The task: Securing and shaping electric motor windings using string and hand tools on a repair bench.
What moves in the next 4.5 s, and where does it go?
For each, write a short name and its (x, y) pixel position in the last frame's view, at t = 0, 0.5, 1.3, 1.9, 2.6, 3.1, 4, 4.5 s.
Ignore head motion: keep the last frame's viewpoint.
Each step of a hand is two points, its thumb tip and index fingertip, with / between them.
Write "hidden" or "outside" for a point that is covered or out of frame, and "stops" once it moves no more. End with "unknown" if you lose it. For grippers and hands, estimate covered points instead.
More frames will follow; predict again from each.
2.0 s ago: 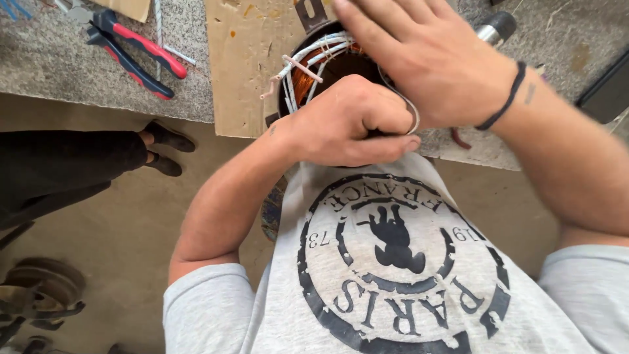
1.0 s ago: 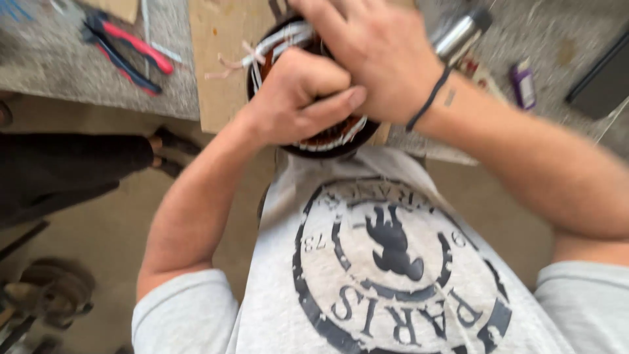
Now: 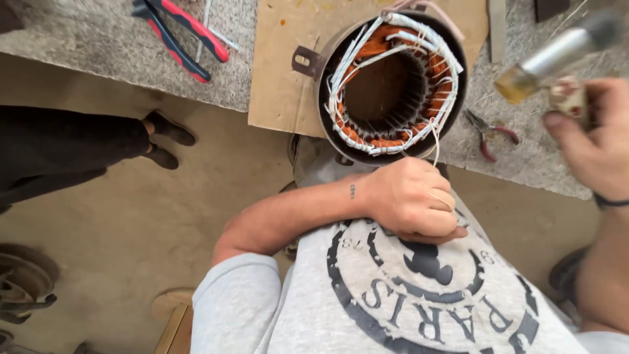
soft-faced mallet: (568, 93) (490, 34) (439, 79) (450, 92) (425, 138) (470, 105) (531, 73) (544, 95)
white lacing string: (435, 157) (400, 180) (391, 174) (395, 170) (369, 169) (379, 177) (393, 121) (386, 80)
left hand: (467, 236)/(425, 222) (457, 239)/(419, 222) (457, 238)/(419, 221) (459, 234)/(422, 220) (417, 245)/(390, 228) (432, 242)/(398, 226) (447, 215)/(395, 203) (404, 156)/(351, 146)
right hand: (544, 118)/(571, 92) (506, 84)/(479, 33) (474, 110)/(444, 59) (472, 132)/(458, 69) (440, 175)/(443, 117) (489, 138)/(484, 73) (524, 101)/(549, 46) (590, 23)/(584, 13)

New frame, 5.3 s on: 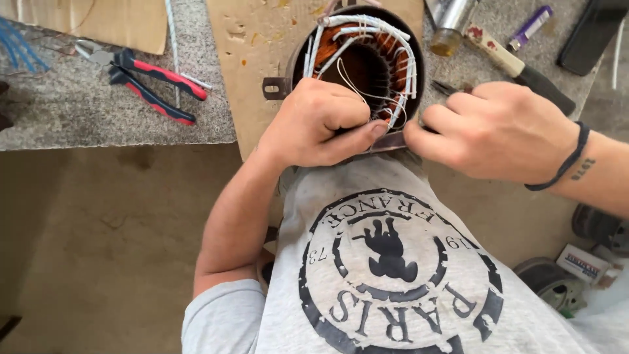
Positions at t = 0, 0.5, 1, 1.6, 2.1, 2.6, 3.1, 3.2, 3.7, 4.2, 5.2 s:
white lacing string: (346, 79) (332, 74) (339, 77) (402, 65) (507, 91) (474, 183) (374, 104) (382, 86) (355, 174) (398, 167) (351, 205)
motor stator with copper windings: (356, 71) (356, 71) (356, 71) (356, 71) (356, 71) (356, 71) (362, 74) (350, 67) (336, 69) (348, 79) (334, 77)
left hand: (382, 123)/(331, 130) (375, 116)/(326, 126) (375, 122)/(326, 131) (475, 151)/(420, 146) (519, 145)/(447, 138) (501, 167)/(450, 142) (391, 112)/(407, 78) (379, 120)/(379, 106) (368, 120)/(374, 111) (381, 120)/(377, 114) (379, 124)/(373, 123)
right hand: (433, 117)/(430, 133) (432, 138)/(425, 165) (424, 141)/(434, 155) (427, 74)/(415, 42) (477, 141)/(473, 93) (424, 122)/(410, 110) (407, 99)/(402, 110) (408, 103)/(405, 111) (433, 163)/(436, 156) (420, 182)/(422, 174) (386, 128)/(385, 132)

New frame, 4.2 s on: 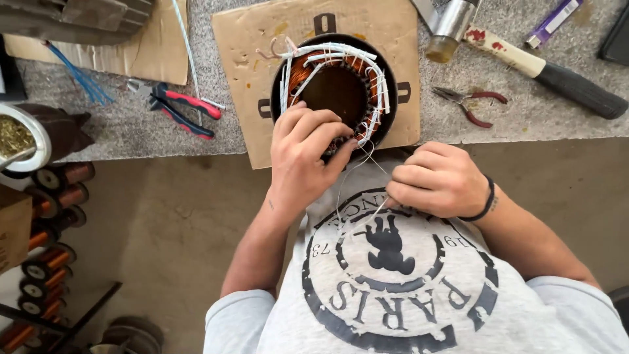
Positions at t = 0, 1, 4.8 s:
white lacing string: (366, 182) (327, 215) hidden
right hand: (382, 197)/(393, 188) (362, 143)/(362, 146) (405, 182)/(413, 188)

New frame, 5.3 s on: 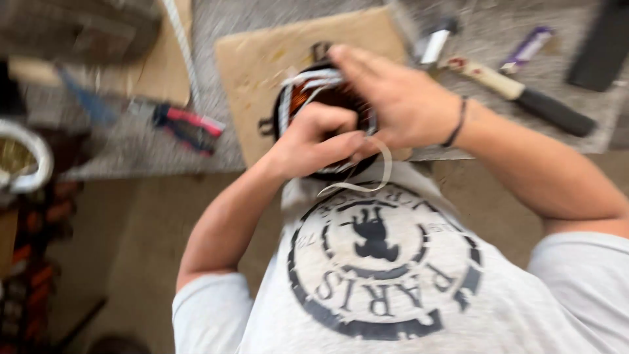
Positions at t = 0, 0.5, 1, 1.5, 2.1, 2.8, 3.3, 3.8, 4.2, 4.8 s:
white lacing string: (383, 167) (390, 155) (376, 166) (372, 160) (364, 155) (395, 174) (339, 173) (351, 176) (397, 186) (363, 161)
motor stator with copper windings: (326, 113) (317, 112) (312, 110) (317, 109) (357, 136) (328, 136) (325, 118) (326, 115) (326, 115) (318, 109)
left hand: (372, 140)/(347, 160) (363, 126)/(331, 139) (354, 136)/(327, 149) (353, 134)/(324, 147) (342, 135)/(306, 158) (393, 186)/(365, 189) (350, 161)/(342, 157) (353, 151)/(344, 147) (356, 144)/(338, 157) (350, 142)/(335, 157)
right hand: (353, 157)/(337, 54) (360, 129)/(328, 60) (348, 102)/(321, 58) (336, 114)/(303, 74) (321, 150)/(335, 132) (383, 154)/(370, 161) (331, 156)/(354, 166) (356, 219)/(387, 214) (445, 270)/(456, 250) (362, 146)/(367, 146)

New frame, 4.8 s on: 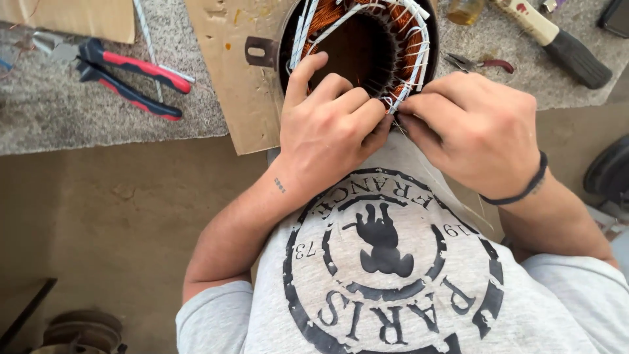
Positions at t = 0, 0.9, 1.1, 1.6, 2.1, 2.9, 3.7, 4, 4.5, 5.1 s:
white lacing string: (401, 128) (410, 131) (398, 119) (426, 110) (437, 114) (416, 123) (446, 120) (480, 132) (512, 118) (451, 88)
motor stator with copper windings: (358, 51) (364, 38) (373, 44) (380, 42) (381, 40) (386, 30) (397, 34) (401, 32) (400, 32) (386, 34)
left hand: (391, 103)/(363, 122) (390, 98)/(366, 122) (393, 101)/(368, 122) (396, 100)/(372, 122) (396, 99)/(374, 119) (401, 93)/(377, 115) (406, 90)/(384, 115) (408, 89)/(387, 113) (408, 89)/(388, 110) (405, 98)/(400, 88)
right hand: (402, 108)/(407, 108) (395, 123)/(402, 111) (407, 121)/(405, 116) (410, 101)/(427, 87) (417, 102)/(431, 98) (424, 134)/(419, 128) (467, 151)/(456, 153) (538, 169)/(508, 168) (602, 208)/(520, 174) (455, 144)/(472, 86)

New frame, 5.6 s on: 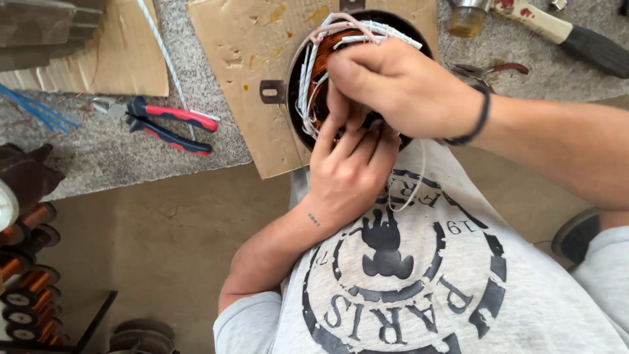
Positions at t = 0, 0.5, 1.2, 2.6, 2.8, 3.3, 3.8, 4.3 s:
white lacing string: (418, 182) (429, 229) (415, 227) (413, 233) (410, 227) (397, 203) (419, 165) (425, 150)
motor stator with copper windings: (356, 81) (363, 89) (357, 84) (358, 88) (357, 85) (359, 93) stops
left hand: (389, 132)/(384, 138) (386, 141)/(376, 166) (371, 142)/(367, 140) (392, 131)/(382, 131) (378, 137)/(376, 133) (415, 170)/(394, 115) (418, 163)/(394, 115) (418, 158)/(395, 117)
right hand: (329, 69)/(339, 119) (371, 136)/(413, 154) (367, 171)/(404, 181) (378, 185)/(425, 183) (397, 177)/(428, 183) (421, 189)/(455, 196) (452, 257)/(461, 232) (466, 230)/(467, 216)

